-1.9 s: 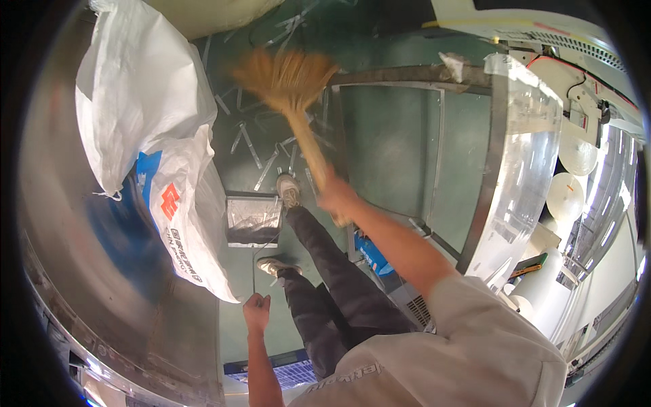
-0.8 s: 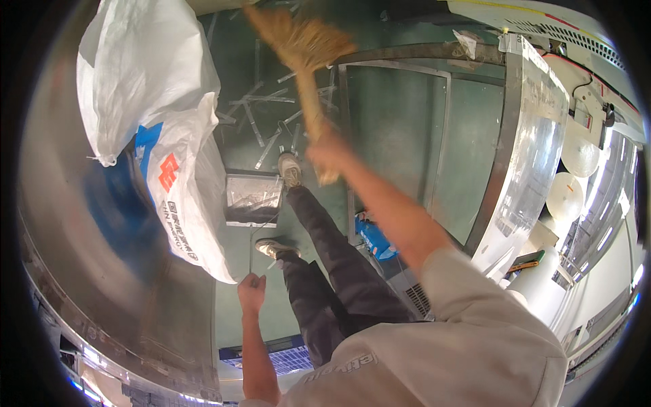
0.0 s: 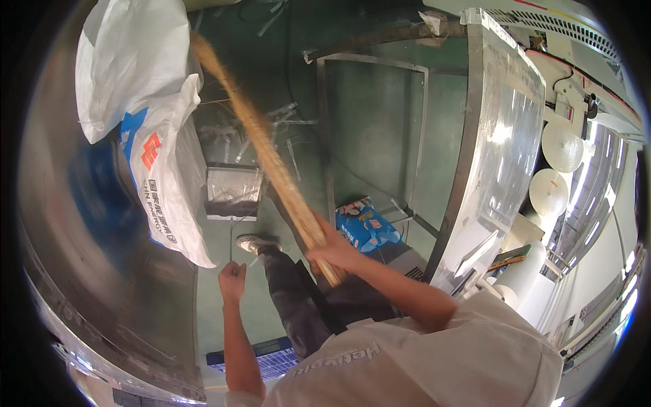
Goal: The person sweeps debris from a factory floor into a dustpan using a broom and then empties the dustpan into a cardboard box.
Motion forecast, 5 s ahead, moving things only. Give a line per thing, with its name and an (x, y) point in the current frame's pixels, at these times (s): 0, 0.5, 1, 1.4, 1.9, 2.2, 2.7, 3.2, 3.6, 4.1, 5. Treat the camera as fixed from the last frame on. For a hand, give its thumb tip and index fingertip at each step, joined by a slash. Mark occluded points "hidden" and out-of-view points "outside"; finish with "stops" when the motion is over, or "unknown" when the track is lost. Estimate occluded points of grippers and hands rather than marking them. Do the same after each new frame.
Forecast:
straw broom: (244, 114) (254, 145) (272, 182) (294, 202) (281, 237) (296, 235) (293, 268) (284, 278) (227, 270) (279, 279) (298, 261)
long-handled metal dustpan: (234, 191) (235, 199) (244, 228) (241, 235) (235, 262) (234, 279) (230, 289) (232, 299) (238, 301) (246, 319) (247, 314)
pile of clear plastic strips: (236, 137) (236, 137) (236, 137) (236, 137) (232, 224) (247, 259) (247, 259) (241, 263) (253, 240) (253, 240) (267, 211)
left hand: (244, 267)/(238, 274) (243, 267)/(236, 274) (241, 280)/(233, 282) (249, 290)/(242, 293) (240, 309)/(236, 315) (234, 312)/(230, 317) (229, 310)/(223, 314) (243, 326)/(238, 328) (251, 334)/(248, 339) (256, 343)/(253, 346) (251, 326)/(246, 327)
right hand: (309, 250)/(309, 210) (318, 273)/(318, 237) (280, 247)/(291, 219) (335, 273)/(339, 238) (328, 290)/(324, 265) (313, 291)/(321, 264) (320, 325)/(327, 303) (325, 321)/(325, 299) (266, 301)/(261, 280) (339, 308)/(329, 291) (319, 294)/(323, 276)

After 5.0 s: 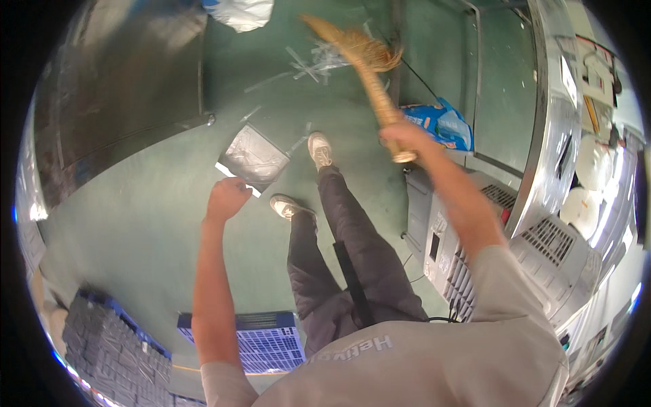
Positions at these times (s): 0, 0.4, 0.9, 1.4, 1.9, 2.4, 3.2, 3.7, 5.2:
straw broom: (364, 69) (322, 171) (324, 158) (338, 158) (362, 109) (376, 124) (376, 15) (354, 67) (270, 228)
long-handled metal dustpan: (252, 159) (260, 167) (277, 150) (321, 96) (329, 76) (312, 70) (308, 59) (277, 100) (217, 191)
pile of clear plastic strips: (323, 61) (261, 161) (267, 153) (282, 122) (301, 89) (291, 87) (289, 80) (273, 114) hidden
left hand: (248, 189)/(238, 191) (248, 173)/(240, 174) (267, 168)/(257, 167) (289, 139)/(278, 138) (298, 99)/(288, 90) (289, 88)/(282, 84) (250, 117)/(236, 117) (246, 187)/(234, 194) (217, 227)/(209, 227)
right hand: (384, 142)/(391, 122) (390, 259)/(389, 223) (345, 245)/(354, 215) (393, 272)/(388, 234) (329, 183)/(341, 170) (332, 191)/(349, 174) (341, 45)/(350, 51) (408, 175)/(410, 142) (313, 297)/(314, 265)

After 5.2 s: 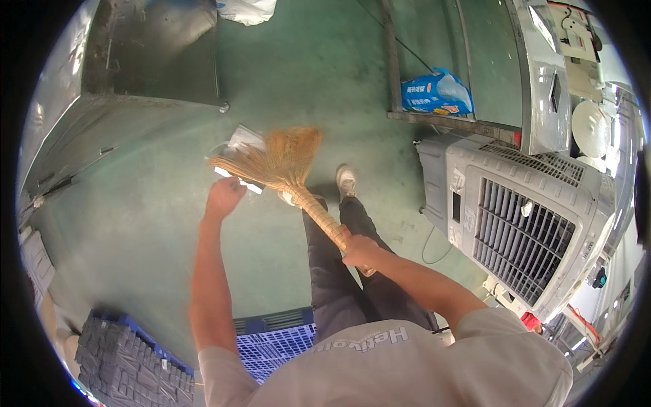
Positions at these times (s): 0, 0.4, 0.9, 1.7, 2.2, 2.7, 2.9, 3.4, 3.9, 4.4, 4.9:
straw broom: (298, 191) (291, 213) (197, 271) (194, 244) (169, 276) (148, 333) (145, 344) (131, 350) (134, 356) (94, 341) (65, 315)
long-handled metal dustpan: (245, 152) (225, 200) (161, 278) (149, 250) (142, 296) (160, 358) (162, 361) (155, 356) (153, 371) (106, 349) (69, 325)
left hand: (246, 188)/(237, 191) (246, 268)/(239, 276) (194, 318)/(194, 324) (164, 261)/(165, 260) (174, 315)/(178, 319) (170, 356)/(176, 357) (169, 360)/(174, 362) (165, 360)/(168, 361) (152, 369)/(155, 369) (116, 357)/(119, 360) (73, 329)/(75, 327)
right hand: (350, 258)/(346, 225) (372, 266)/(356, 230) (292, 304)/(262, 273) (240, 293)/(239, 262) (218, 303)/(199, 268) (137, 324)/(131, 311) (127, 336)/(125, 326) (111, 341)/(111, 337) (111, 352)/(113, 347) (88, 341)/(88, 333) (67, 325)/(63, 312)

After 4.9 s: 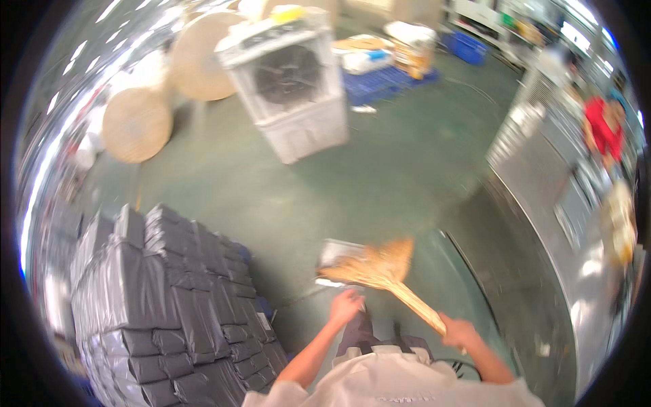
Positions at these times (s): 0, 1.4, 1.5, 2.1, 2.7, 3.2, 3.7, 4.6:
straw broom: (393, 285) (455, 57) (460, 52) (485, 38) (522, 52) (542, 63) (575, 84) (575, 94)
long-handled metal dustpan: (341, 260) (437, 40) (442, 34) (478, 29) (520, 41) (551, 57) (588, 79) (600, 125)
left hand: (362, 300)/(355, 296) (445, 49)/(441, 51) (450, 42)/(446, 44) (475, 31)/(472, 30) (516, 42)/(514, 40) (550, 57)/(548, 58) (569, 71)/(570, 73) (572, 99)/(574, 102)
right hand: (445, 344)/(442, 316) (470, 68)/(473, 70) (476, 63)/(478, 65) (491, 43)/(492, 47) (519, 51)/(523, 56) (528, 50)/(534, 58) (555, 67)/(560, 74) (559, 73)/(561, 76)

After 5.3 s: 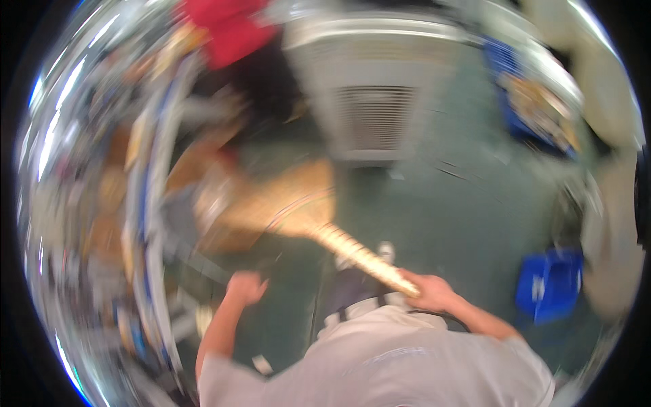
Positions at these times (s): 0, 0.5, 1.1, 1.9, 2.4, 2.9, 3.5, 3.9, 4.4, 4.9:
straw broom: (321, 230) (418, 249) (520, 266) (569, 176) (550, 156) (553, 141) (548, 177) (564, 165) (550, 186) (558, 170)
long-handled metal dustpan: (181, 219) (272, 279) (526, 198) (543, 149) (527, 153) (524, 157) (527, 159) (531, 163) stops
left hand: (264, 283)/(252, 284) (218, 216)/(220, 232) (496, 199)/(490, 203) (536, 151)/(533, 152) (534, 165)/(535, 167) (527, 168)/(527, 171) (523, 160)/(522, 163) (533, 175)/(531, 176) (533, 169)/(531, 170) (536, 177)/(533, 179)
right hand: (409, 301)/(401, 271) (420, 328)/(434, 305) (500, 313)/(500, 308) (567, 197)/(565, 199) (544, 166)/(547, 170) (559, 163)/(560, 160) (574, 205)/(567, 194) (570, 189)/(569, 188) (577, 212)/(571, 205) (558, 184)/(557, 188)

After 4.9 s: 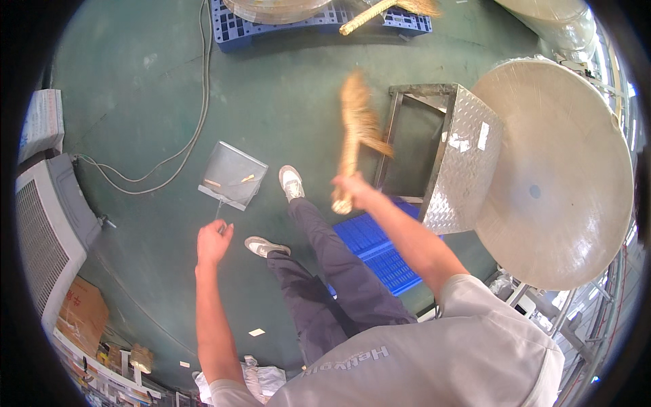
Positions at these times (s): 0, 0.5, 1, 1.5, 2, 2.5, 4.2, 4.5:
straw broom: (353, 137) (302, 196) (187, 216) (134, 279) (148, 303) (139, 301) (73, 296) (61, 284)
long-handled metal dustpan: (234, 175) (214, 192) (180, 277) (173, 322) (169, 332) (148, 328) (111, 333) (116, 337)
left hand: (232, 226)/(223, 232) (242, 236)/(235, 238) (212, 315)/(217, 317) (192, 344)/(200, 344) (183, 347)/(190, 347) (160, 340)/(167, 339) (128, 359)/(132, 362) (135, 365)/(140, 368)
right hand: (338, 185)/(346, 181) (391, 267)/(382, 231) (292, 269)/(271, 224) (170, 292)/(155, 272) (187, 329)/(166, 303) (157, 318)/(146, 294) (75, 319)/(69, 300) (73, 295)/(70, 284)

